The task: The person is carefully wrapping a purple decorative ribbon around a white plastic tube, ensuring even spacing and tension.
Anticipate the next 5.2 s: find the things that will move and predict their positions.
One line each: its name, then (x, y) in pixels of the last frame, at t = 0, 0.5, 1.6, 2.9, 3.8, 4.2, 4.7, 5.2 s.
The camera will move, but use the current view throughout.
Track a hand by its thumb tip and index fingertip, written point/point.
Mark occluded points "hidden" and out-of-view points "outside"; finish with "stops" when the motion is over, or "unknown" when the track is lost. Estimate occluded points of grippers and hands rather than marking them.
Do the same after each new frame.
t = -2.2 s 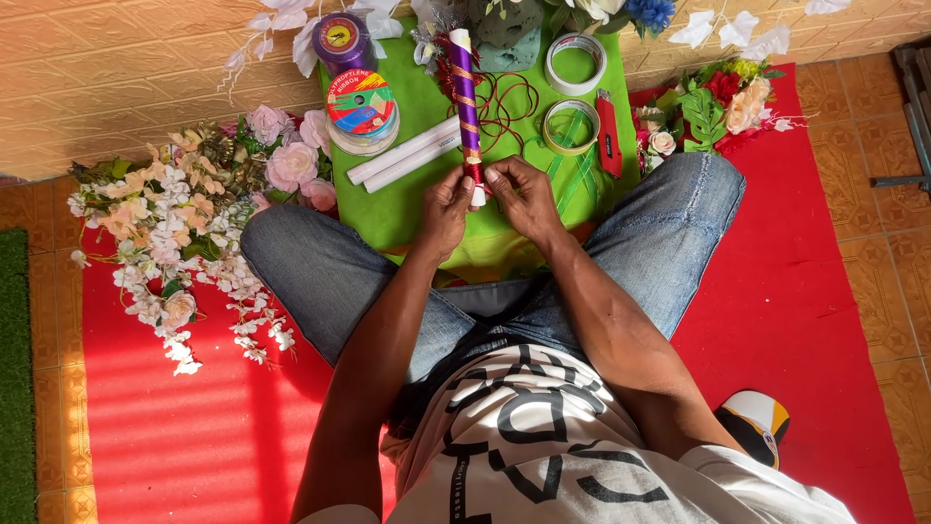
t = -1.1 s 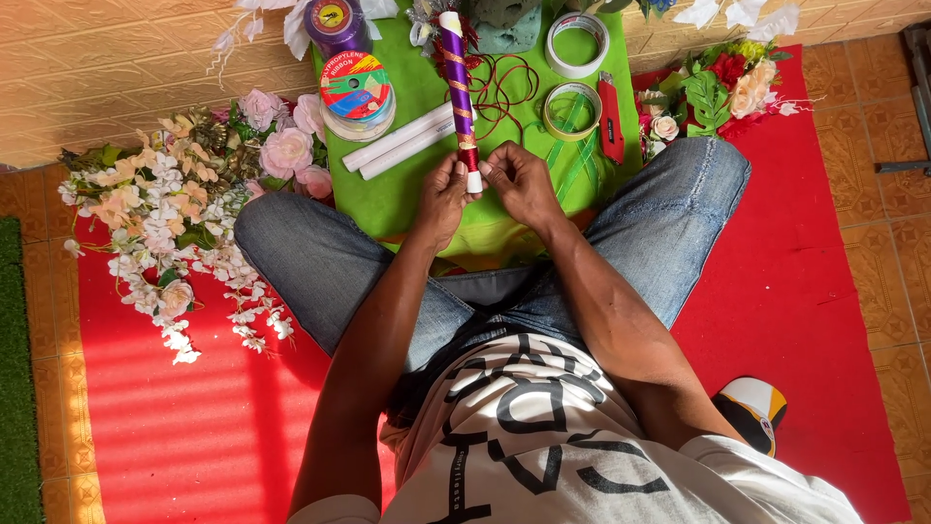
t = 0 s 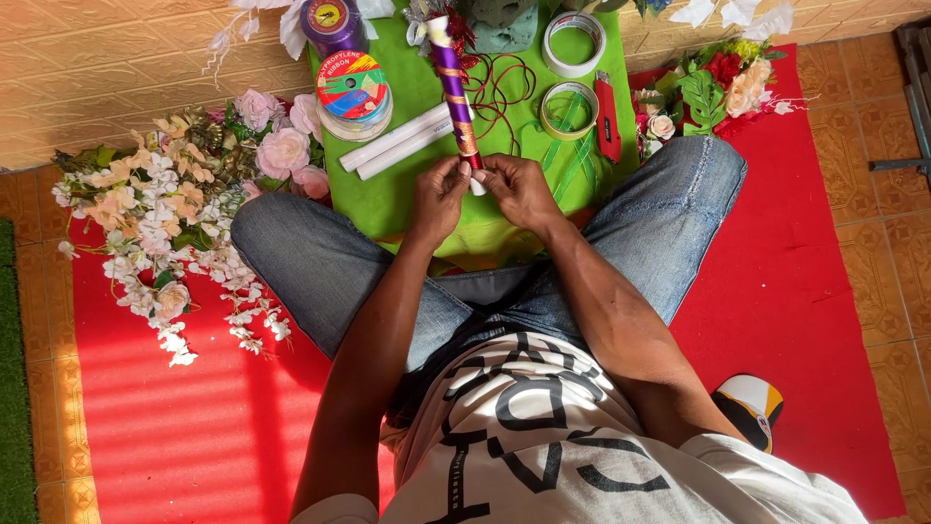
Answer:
white tube wrapped in purple and gold ribbon: (457, 106) (436, 120) (459, 115) (478, 101) stops
right hand: (475, 174)/(470, 170) (467, 175)/(461, 172) (476, 176)/(474, 176) (472, 171)/(469, 161) stops

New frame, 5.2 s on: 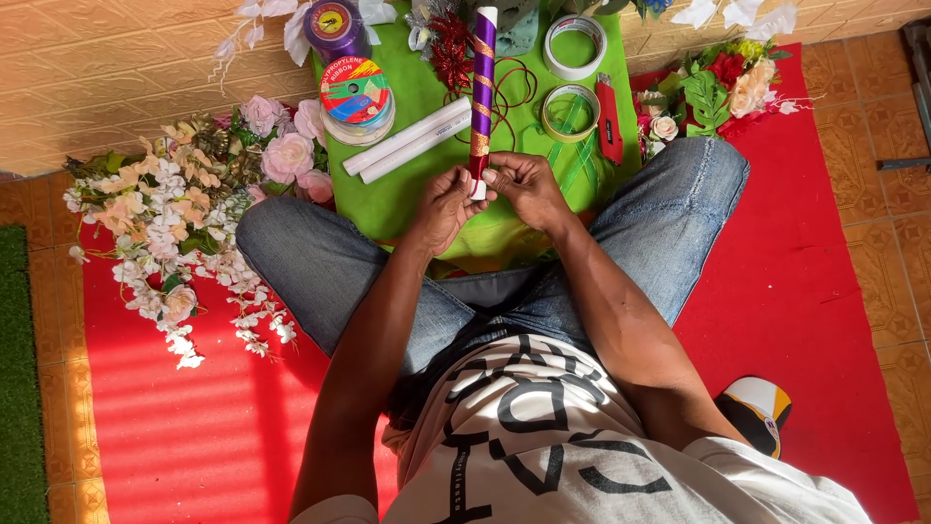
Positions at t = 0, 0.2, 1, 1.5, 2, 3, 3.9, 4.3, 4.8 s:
white tube wrapped in purple and gold ribbon: (482, 103) (482, 103) (398, 91) (457, 100) (453, 101) (428, 128) (412, 125) (415, 126) (414, 145)
thin dark red cord: (509, 95) (509, 95) (509, 95) (509, 95) (509, 95) (502, 99) (503, 98) (501, 99) (494, 115)
left hand: (468, 170)/(481, 173) (467, 171)/(479, 175) (422, 146)/(434, 144) (468, 167)/(477, 166) (463, 163)/(475, 162) (469, 166)/(475, 160) (465, 165)/(466, 165) (471, 168)/(471, 171) (469, 176)/(467, 179)
right hand: (477, 173)/(471, 160) (477, 176)/(471, 160) (559, 119)/(548, 113) (482, 170)/(481, 160) (481, 174)/(485, 159) (483, 165)/(487, 171) (488, 163)/(485, 156) (479, 174)/(472, 161) (475, 187)/(465, 171)

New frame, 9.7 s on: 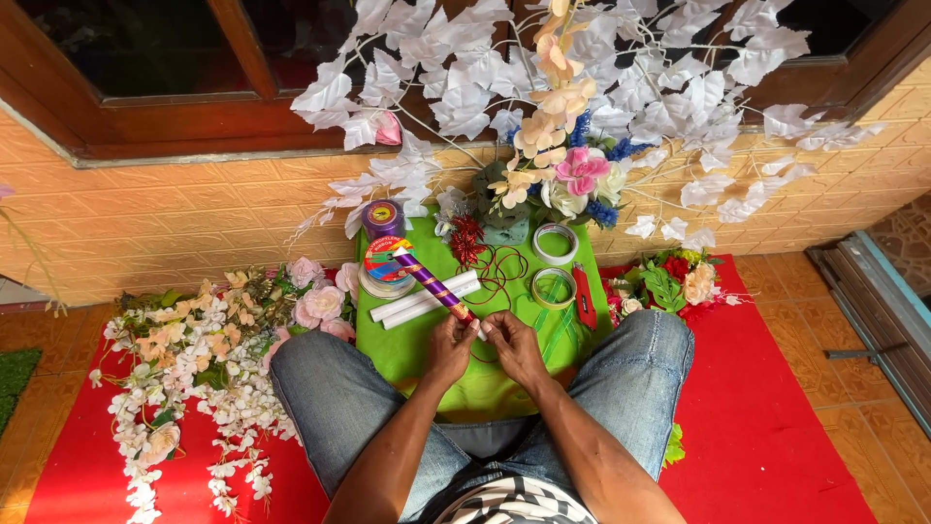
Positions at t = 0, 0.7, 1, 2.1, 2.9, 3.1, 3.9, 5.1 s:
right hand: (486, 324)/(482, 324) (484, 325)/(481, 319) (485, 325)/(481, 319) (485, 326)/(484, 330) (476, 334)/(475, 319) stops

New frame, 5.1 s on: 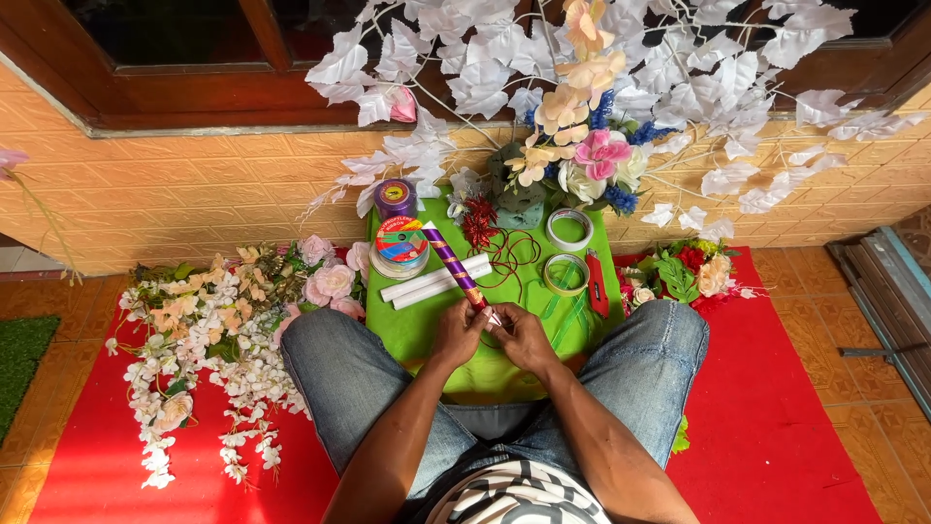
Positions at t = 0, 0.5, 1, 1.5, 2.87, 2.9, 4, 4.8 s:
white tube wrapped in purple and gold ribbon: (458, 272) (454, 277) (446, 280) stops
right hand: (485, 324)/(486, 314) (488, 323)/(489, 310) (486, 318)/(484, 304) (488, 312)/(480, 304) (491, 312)/(487, 299) stops

